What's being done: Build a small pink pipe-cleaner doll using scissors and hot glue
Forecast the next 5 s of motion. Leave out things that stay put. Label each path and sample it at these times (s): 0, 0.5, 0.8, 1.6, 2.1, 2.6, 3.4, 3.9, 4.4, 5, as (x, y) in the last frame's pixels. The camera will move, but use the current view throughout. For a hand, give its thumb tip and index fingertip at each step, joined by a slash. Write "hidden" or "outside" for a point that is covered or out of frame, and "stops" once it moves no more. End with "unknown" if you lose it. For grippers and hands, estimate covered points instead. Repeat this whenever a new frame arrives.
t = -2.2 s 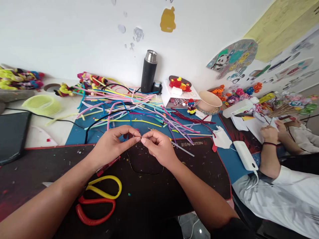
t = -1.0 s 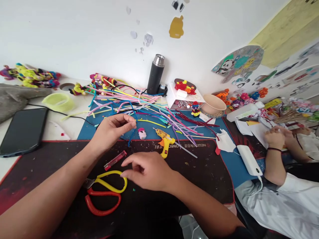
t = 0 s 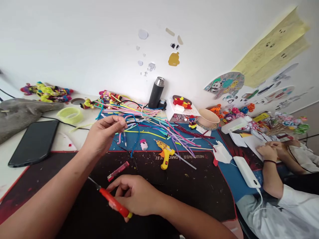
scissors with red and yellow handles: (111, 198) (156, 154) (153, 152) (147, 155) stops
tiny black pipe-cleaner piece: (126, 122) (122, 120) (129, 124) (135, 128) (136, 130) stops
left hand: (128, 123)/(125, 124) (125, 116)/(118, 121) (132, 123)/(127, 127) (140, 129)/(133, 132) (141, 132)/(135, 134) stops
right hand: (102, 207)/(102, 195) (166, 148)/(149, 157) (164, 142)/(139, 150) (137, 152)/(136, 151) (133, 153)/(136, 152) (133, 153)/(136, 152) (132, 155)/(135, 152) (134, 153)/(136, 152) stops

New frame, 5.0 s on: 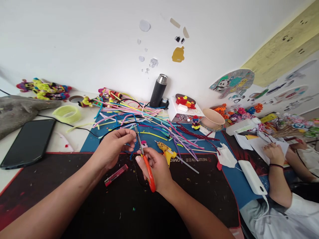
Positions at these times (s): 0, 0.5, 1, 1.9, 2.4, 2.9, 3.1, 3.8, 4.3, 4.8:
scissors with red and yellow handles: (146, 162) (146, 162) (147, 162) (153, 162) (156, 155) (155, 154) (156, 155) (158, 154) (157, 155) (151, 161)
tiny black pipe-cleaner piece: (137, 135) (137, 135) (138, 136) (139, 137) (144, 143) (147, 145) (147, 145) (149, 148) (148, 146) (140, 136)
left hand: (142, 135)/(135, 137) (143, 136)/(136, 139) (143, 138)/(137, 140) (146, 140)/(138, 141) (150, 144)/(143, 143) (152, 145)/(146, 148) (153, 147)/(146, 149) (154, 150)/(148, 153) (152, 147)/(146, 149) (146, 141)/(139, 140)
right hand: (134, 157)/(135, 155) (135, 157)/(136, 156) (137, 159)/(138, 158) (150, 154)/(143, 155) (148, 147)/(148, 147) (146, 145)/(147, 146) (146, 145)/(148, 146) (148, 147)/(150, 149) (150, 146)/(149, 148) (141, 156)/(142, 156)

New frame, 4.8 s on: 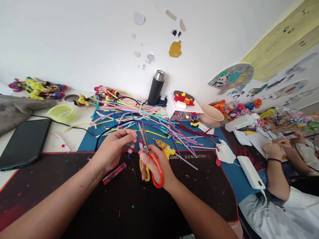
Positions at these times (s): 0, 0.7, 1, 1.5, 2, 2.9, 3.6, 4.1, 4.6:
scissors with red and yellow handles: (149, 159) (145, 162) (145, 162) (145, 161) (145, 161) (123, 198) (113, 192) stops
tiny black pipe-cleaner piece: (137, 134) (134, 133) (134, 133) (134, 134) (135, 134) (129, 129) (139, 138) (144, 145) (145, 147)
left hand: (143, 139)/(136, 138) (140, 132)/(131, 136) (139, 132)/(131, 136) (141, 133)/(132, 137) (141, 134)/(134, 137) (135, 130)/(126, 132) (144, 139)/(138, 142) (147, 148)/(141, 149) (148, 150)/(144, 152)
right hand: (138, 154)/(140, 155) (129, 156)/(135, 159) (130, 156)/(136, 158) (131, 157)/(137, 159) (132, 157)/(137, 159) (112, 210)/(122, 192) (129, 161)/(125, 164) (146, 148)/(144, 147) (147, 149)/(144, 149)

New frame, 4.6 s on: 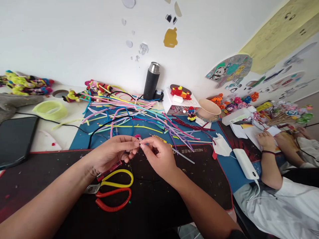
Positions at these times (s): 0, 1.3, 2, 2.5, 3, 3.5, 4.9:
left hand: (143, 146)/(139, 148) (146, 145)/(140, 150) (146, 146)/(138, 151) (145, 146)/(137, 149) (136, 132)/(124, 144) (143, 149)/(139, 152) (140, 147)/(137, 150)
right hand: (142, 145)/(139, 145) (140, 146)/(143, 149) stops

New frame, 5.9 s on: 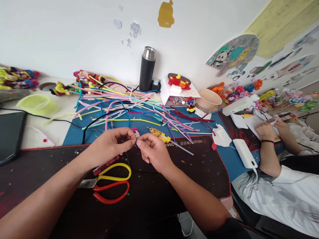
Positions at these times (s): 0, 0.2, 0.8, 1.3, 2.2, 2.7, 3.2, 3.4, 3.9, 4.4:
tiny black pipe-cleaner piece: (137, 140) (137, 140) (136, 141) (136, 142) (135, 143) (135, 144) (137, 145) (136, 146) (135, 147) (137, 143)
left hand: (139, 141)/(135, 144) (140, 139)/(136, 142) (138, 142)/(134, 144) (136, 144)/(133, 146) (134, 144)/(132, 146) (132, 142)/(129, 146) (138, 146)/(137, 147) (140, 145)/(136, 149) (139, 147)/(133, 151) (144, 144)/(136, 146)
right hand: (134, 140)/(139, 143) (136, 140)/(140, 144) (134, 141)/(139, 144) (133, 143)/(138, 146) (133, 143)/(137, 145) (134, 145)/(139, 147) (135, 146)/(139, 148) (134, 147)/(139, 149) (133, 148)/(138, 150) (135, 144)/(139, 147)

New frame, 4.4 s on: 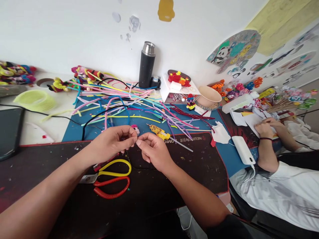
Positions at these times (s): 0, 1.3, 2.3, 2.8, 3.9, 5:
tiny black pipe-cleaner piece: (137, 139) (139, 143) (141, 145) (146, 148) (142, 141) (140, 137)
left hand: (143, 140)/(135, 142) (139, 143)/(139, 144) (138, 144)/(140, 148) (141, 148)/(144, 152) (144, 143)/(138, 145) (136, 128)/(133, 131)
right hand: (135, 140)/(139, 143) (138, 143)/(142, 146) (139, 146)/(143, 148) (144, 148)/(147, 151) (143, 139)/(143, 144) (140, 134)/(142, 141)

